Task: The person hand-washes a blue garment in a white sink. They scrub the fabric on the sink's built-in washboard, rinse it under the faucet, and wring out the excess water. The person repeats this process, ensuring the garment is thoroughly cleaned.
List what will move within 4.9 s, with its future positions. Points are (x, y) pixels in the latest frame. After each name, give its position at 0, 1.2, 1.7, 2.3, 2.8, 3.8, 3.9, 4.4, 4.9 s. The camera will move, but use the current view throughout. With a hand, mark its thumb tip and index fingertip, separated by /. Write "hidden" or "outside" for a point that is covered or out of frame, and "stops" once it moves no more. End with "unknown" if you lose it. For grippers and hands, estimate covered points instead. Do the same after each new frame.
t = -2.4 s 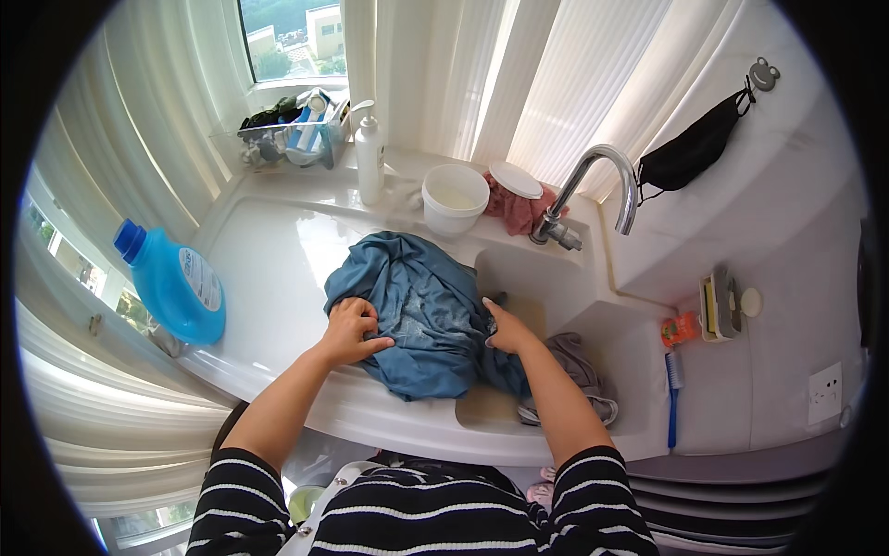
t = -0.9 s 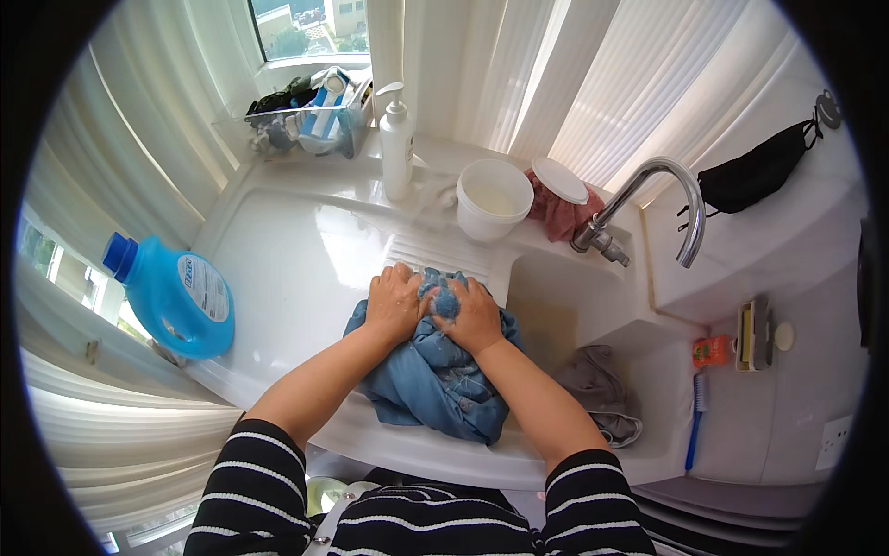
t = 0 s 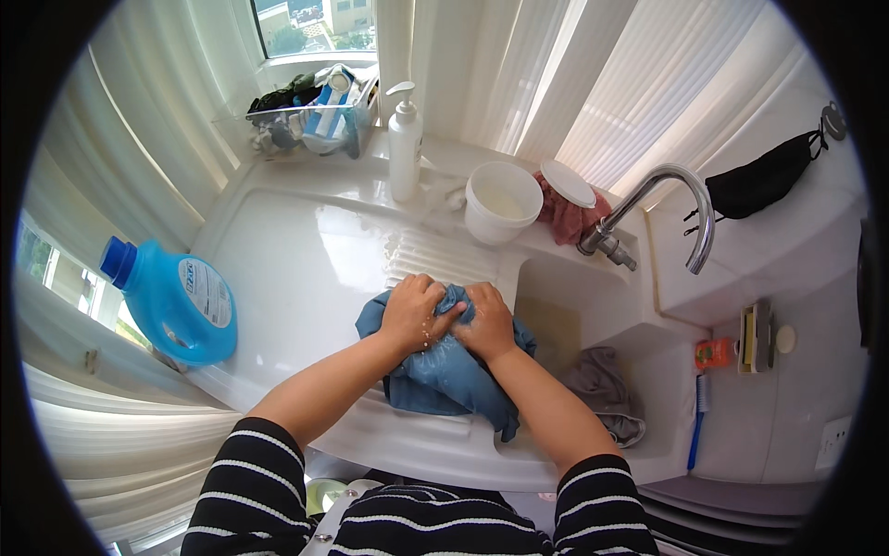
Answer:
blue garment: (444, 359) (438, 352) (439, 362) (450, 344) (454, 317) (457, 332) (455, 332) (457, 326) (429, 362)
left hand: (458, 307)/(440, 297) (441, 387)/(419, 368) (439, 393)/(427, 350) (451, 349)/(432, 331) (449, 302)/(427, 295) (483, 345)/(473, 308) (487, 337)/(480, 309) (488, 323)/(483, 308) (447, 352)/(427, 335)
right hand: (451, 321)/(462, 292) (436, 401)/(440, 377) (433, 395)/(446, 358) (436, 364)/(455, 340) (429, 328)/(451, 305) (485, 332)/(490, 312) (493, 328)/(495, 314) (499, 322)/(501, 308) (432, 386)/(452, 354)

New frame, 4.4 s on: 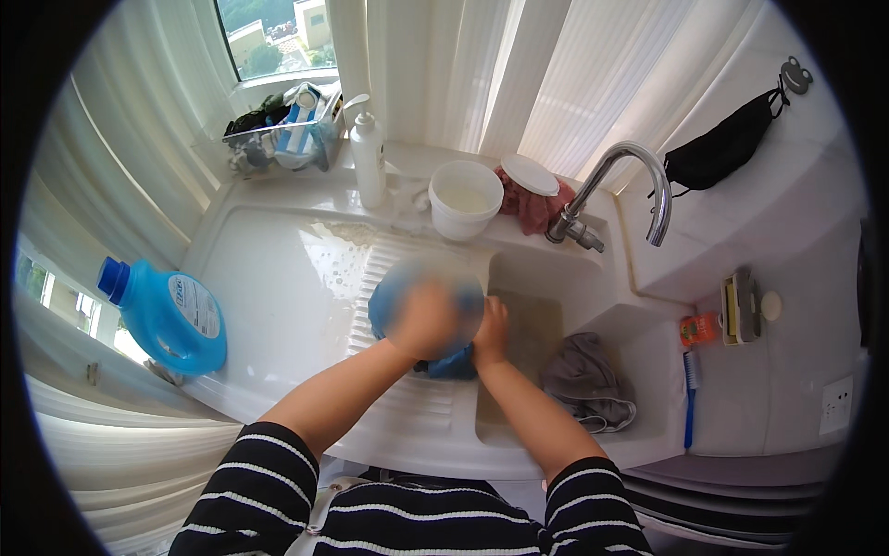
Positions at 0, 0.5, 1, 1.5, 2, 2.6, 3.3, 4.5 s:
blue garment: (431, 322) (403, 359) (404, 328) (412, 323) (414, 319) (416, 306) (401, 370) (411, 316)
left hand: (460, 317)/(454, 303) (418, 347)/(399, 333) (414, 315)/(398, 301) (426, 287)/(410, 278) (421, 282)/(400, 281) (424, 273)/(412, 272) (427, 381)/(422, 340) (418, 298)/(406, 290)
right hand: (473, 316)/(474, 302) (409, 381)/(425, 349) (406, 359)/(427, 310) (422, 310)/(436, 294) (415, 304)/(428, 280) (414, 293)/(431, 249) (417, 389)/(423, 359) (415, 324)/(424, 291)

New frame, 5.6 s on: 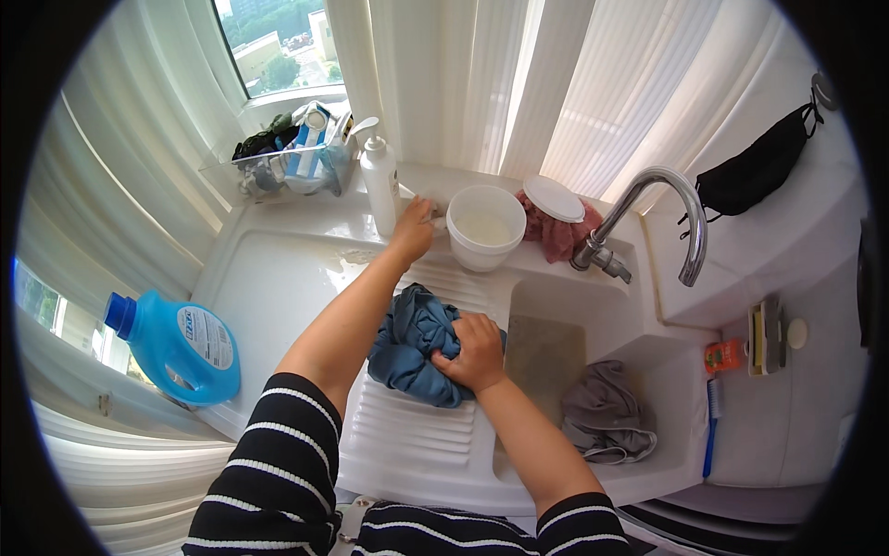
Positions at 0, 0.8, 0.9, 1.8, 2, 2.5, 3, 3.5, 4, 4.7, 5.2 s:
blue garment: (424, 345) (429, 348) (426, 334) (443, 360) (435, 375) (441, 371) (438, 378) (434, 386) (434, 381) (432, 416) (432, 400)
left hand: (430, 222)/(427, 201) (434, 336)/(415, 331) (431, 299)/(407, 275) (445, 326)/(429, 322) (440, 371)/(419, 358) (448, 388)/(432, 355) (445, 407)/(426, 375) (440, 411)/(424, 372) (445, 402)/(425, 377) (437, 390)/(428, 379) (437, 415)/(419, 406)
right hand: (436, 351)/(454, 330) (435, 369)/(443, 328) (436, 340)/(453, 302) (439, 361)/(457, 328) (431, 398)/(450, 338) (433, 412)/(447, 359) (434, 419)/(437, 378) (437, 414)/(449, 368) (436, 411)/(448, 380) (430, 419)/(436, 386) (433, 423)/(441, 407)

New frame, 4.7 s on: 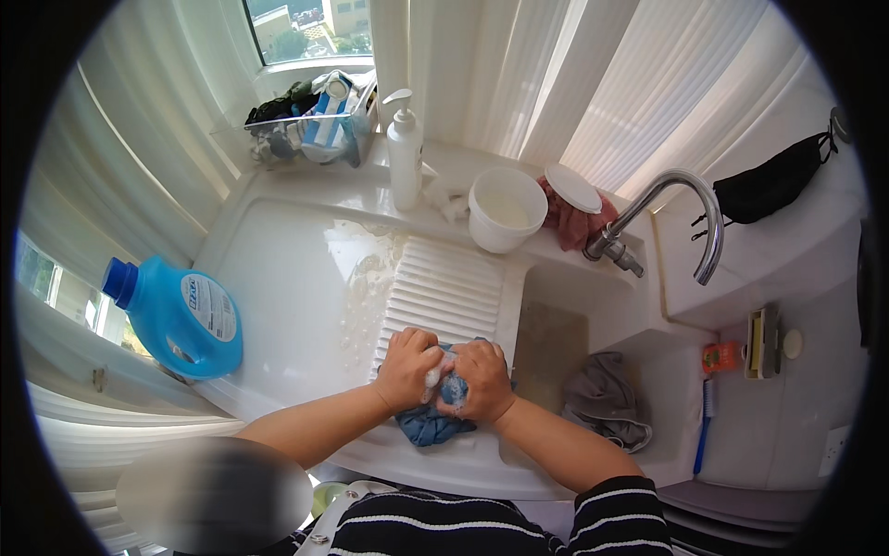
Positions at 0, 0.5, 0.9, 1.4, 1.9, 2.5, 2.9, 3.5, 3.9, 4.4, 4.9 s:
blue garment: (442, 395) (444, 379) (447, 374) (445, 382) (442, 358) (448, 365) (450, 325) (452, 321) (447, 338) (451, 361) (439, 375)
left hand: (448, 368)/(440, 357) (448, 393)/(431, 384) (449, 380)/(436, 354) (454, 403)/(436, 380) (440, 351)/(427, 320) (443, 361)/(424, 318) (450, 298)/(442, 303) (461, 277)/(446, 256) (453, 299)/(442, 301) (443, 317)/(435, 327) (443, 355)/(428, 353)
right hand: (439, 397)/(449, 364) (443, 402)/(453, 386) (440, 406)/(453, 358) (441, 410)/(457, 385) (438, 371)/(464, 328) (461, 391)/(483, 344) (453, 318)/(468, 304) (454, 300)/(469, 271) (441, 348)/(457, 303) (443, 362)/(455, 332) (436, 392)/(450, 352)

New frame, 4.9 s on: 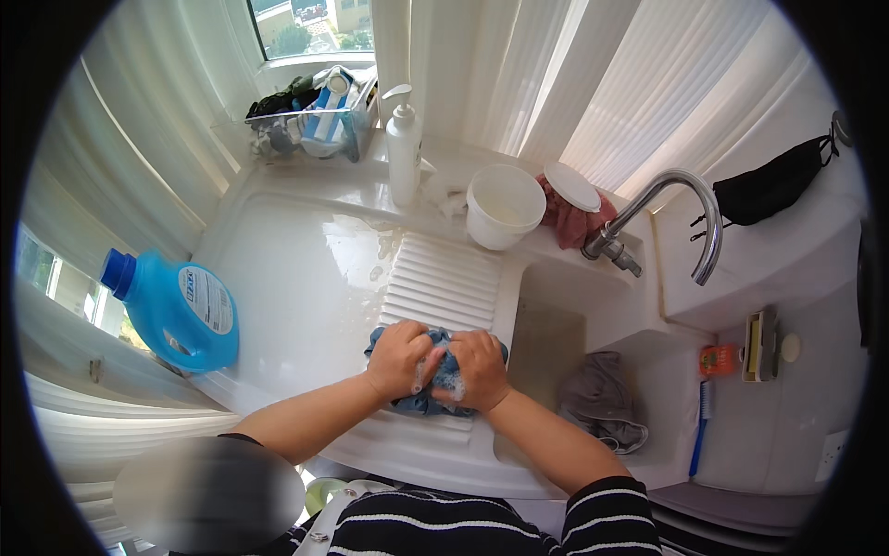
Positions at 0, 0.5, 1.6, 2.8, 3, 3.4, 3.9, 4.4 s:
blue garment: (436, 371) (436, 357) (441, 357) (456, 299) (439, 378) (453, 327) (448, 320) (454, 308)
left hand: (441, 352)/(426, 350) (441, 370)/(428, 359) (448, 328)/(437, 329) (458, 266)/(450, 257) (439, 386)/(427, 375) (448, 305)/(439, 285) (445, 293)/(437, 279) (461, 282)/(448, 263)
right hand: (433, 389)/(448, 349) (436, 395)/(442, 354) (435, 362)/(451, 337) (451, 309)/(471, 281) (449, 415)/(463, 392) (449, 337)/(472, 301) (448, 321)/(471, 292) (449, 304)/(469, 267)

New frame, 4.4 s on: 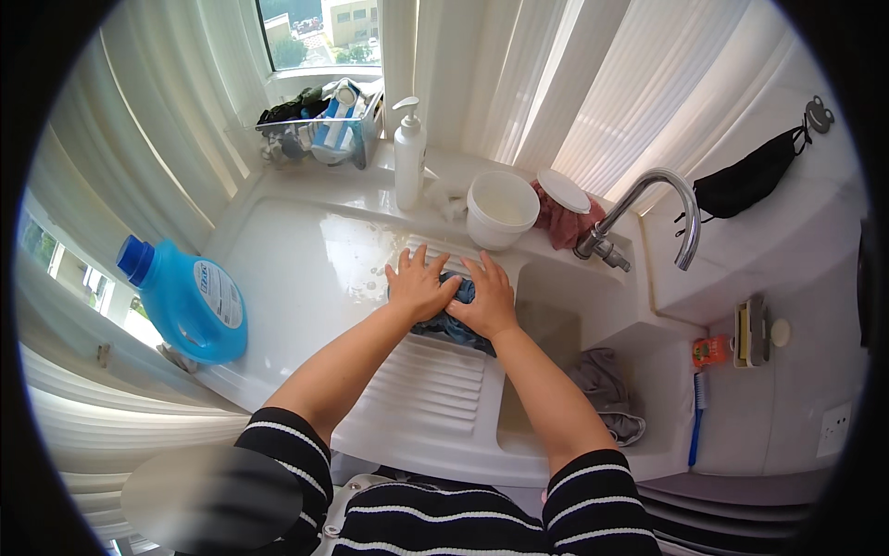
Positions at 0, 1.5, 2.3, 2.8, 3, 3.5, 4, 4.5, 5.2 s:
blue garment: (451, 307) (446, 323) (440, 324) (441, 309) (436, 337) (429, 391) (433, 365) (443, 337) (439, 342)
left hand: (457, 281)/(445, 265) (445, 295)/(436, 291) (451, 326)/(439, 296) (446, 292)/(426, 287) (435, 333)/(414, 334) (443, 399)/(432, 376) (435, 372)/(414, 367) (439, 343)/(431, 320) (440, 319)/(425, 326)
right hand: (447, 303)/(465, 269) (446, 330)/(456, 302) (446, 342)/(465, 312) (446, 322)/(461, 283) (442, 368)/(452, 341) (426, 425)/(440, 385) (429, 405)/(441, 375) (428, 384)/(452, 323) (435, 358)/(447, 341)

